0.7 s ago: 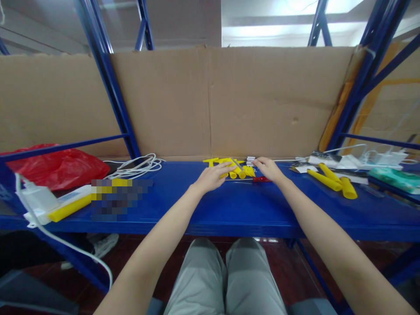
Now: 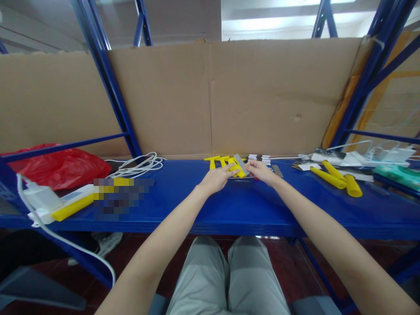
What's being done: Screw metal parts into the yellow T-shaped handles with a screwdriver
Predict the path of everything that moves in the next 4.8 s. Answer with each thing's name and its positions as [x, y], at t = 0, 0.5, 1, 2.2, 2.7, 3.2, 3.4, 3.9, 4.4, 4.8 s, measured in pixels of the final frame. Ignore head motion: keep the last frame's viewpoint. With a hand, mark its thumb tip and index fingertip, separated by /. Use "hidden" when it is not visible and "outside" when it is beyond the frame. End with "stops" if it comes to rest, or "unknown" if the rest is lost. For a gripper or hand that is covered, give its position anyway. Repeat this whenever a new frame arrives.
yellow T-shaped scraper handle: [230, 171] [231, 170] [231, 171] [231, 171] [231, 171] [232, 172] [232, 171] [217, 176] stops
grey metal blade: [241, 164] [279, 167] hidden [276, 169] stops
right hand: [244, 166]/[246, 170] [278, 164]/[280, 170] unknown

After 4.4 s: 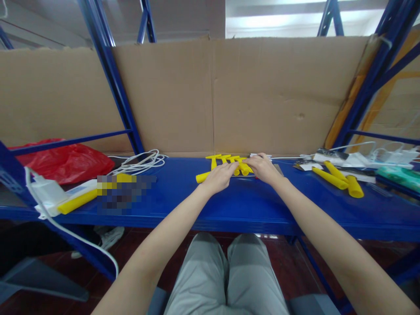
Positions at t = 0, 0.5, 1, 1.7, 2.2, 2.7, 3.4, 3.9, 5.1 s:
yellow T-shaped scraper handle: [218, 173] [217, 172] [218, 172] [212, 172] [212, 172] [212, 173] [212, 173] [212, 172] [238, 161]
small yellow clamp plate: [244, 164] [245, 164] [246, 164] [256, 159] [255, 164] [254, 168] stops
left hand: [228, 173]/[238, 165] [228, 171]/[240, 164] [228, 173]/[243, 164] [223, 170]/[233, 162] [224, 170]/[233, 163] [224, 170]/[233, 163] [224, 170]/[233, 163] [225, 171]/[234, 165] [226, 171]/[229, 161]
right hand: [249, 163]/[240, 163] [250, 163]/[239, 160] [250, 163]/[240, 161] [259, 165]/[256, 167] unknown

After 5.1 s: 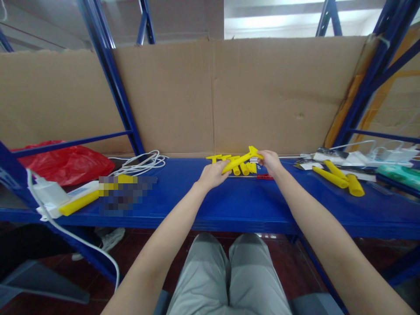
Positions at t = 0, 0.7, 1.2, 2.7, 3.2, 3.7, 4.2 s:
yellow T-shaped scraper handle: [239, 161] [207, 160] [209, 163] [206, 159] stops
yellow T-shaped scraper handle: [330, 178] [330, 178] [330, 178] [330, 178] [336, 179] [310, 177] [291, 158]
black and white cardboard sleeve: [309, 165] [309, 165] [309, 165] [309, 165] [309, 165] [307, 165] [291, 154]
left hand: [227, 171]/[229, 161] [206, 164]/[204, 164] [211, 170]/[209, 165] [212, 167]/[217, 159] [215, 169]/[219, 160] stops
right hand: [256, 151]/[254, 154] [257, 150]/[257, 156] [254, 153]/[255, 159] [300, 172]/[316, 165] [299, 171]/[321, 164] [301, 171]/[305, 166] [285, 164]/[289, 162]

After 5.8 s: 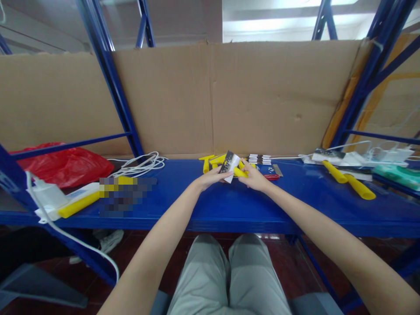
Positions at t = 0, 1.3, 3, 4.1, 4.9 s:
yellow T-shaped scraper handle: [236, 171] [229, 177] [213, 162] [213, 175] [214, 177]
black and white cardboard sleeve: [230, 166] [227, 168] [224, 178] [260, 150] [260, 155]
left hand: [233, 172]/[235, 169] [213, 149]/[225, 154] [227, 170]/[221, 157] [216, 168]/[214, 158] [218, 170]/[217, 161]
right hand: [238, 178]/[237, 156] [238, 172]/[240, 177] [241, 177]/[237, 178] [268, 147]/[268, 147] [263, 157]/[265, 151]

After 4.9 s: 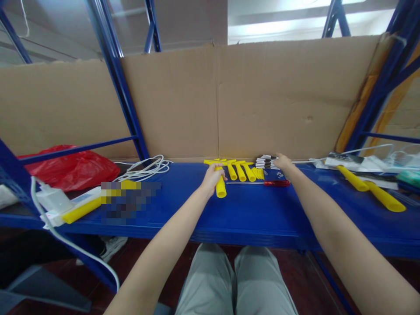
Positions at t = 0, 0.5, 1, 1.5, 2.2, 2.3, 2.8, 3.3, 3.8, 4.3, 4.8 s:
yellow T-shaped scraper handle: [220, 183] [221, 183] [220, 188] [218, 189] [213, 189] stops
red-handled screwdriver: [266, 184] [266, 184] [266, 184] [267, 182] [267, 180] [266, 175] stops
left hand: [224, 175]/[223, 165] [226, 175]/[225, 165] [232, 176]/[218, 159] [230, 174]/[228, 164] [222, 171]/[222, 170] [221, 172]/[222, 170] [223, 173]/[224, 171] [224, 174]/[225, 174] stops
right hand: [271, 161]/[273, 154] [264, 164]/[262, 159] [263, 165]/[261, 158] [266, 182]/[264, 182] [263, 183]/[265, 184] [263, 179]/[264, 180] [264, 179]/[266, 180] [266, 179]/[266, 179] [270, 176]/[266, 173] [265, 177]/[266, 174] [263, 177]/[266, 177]

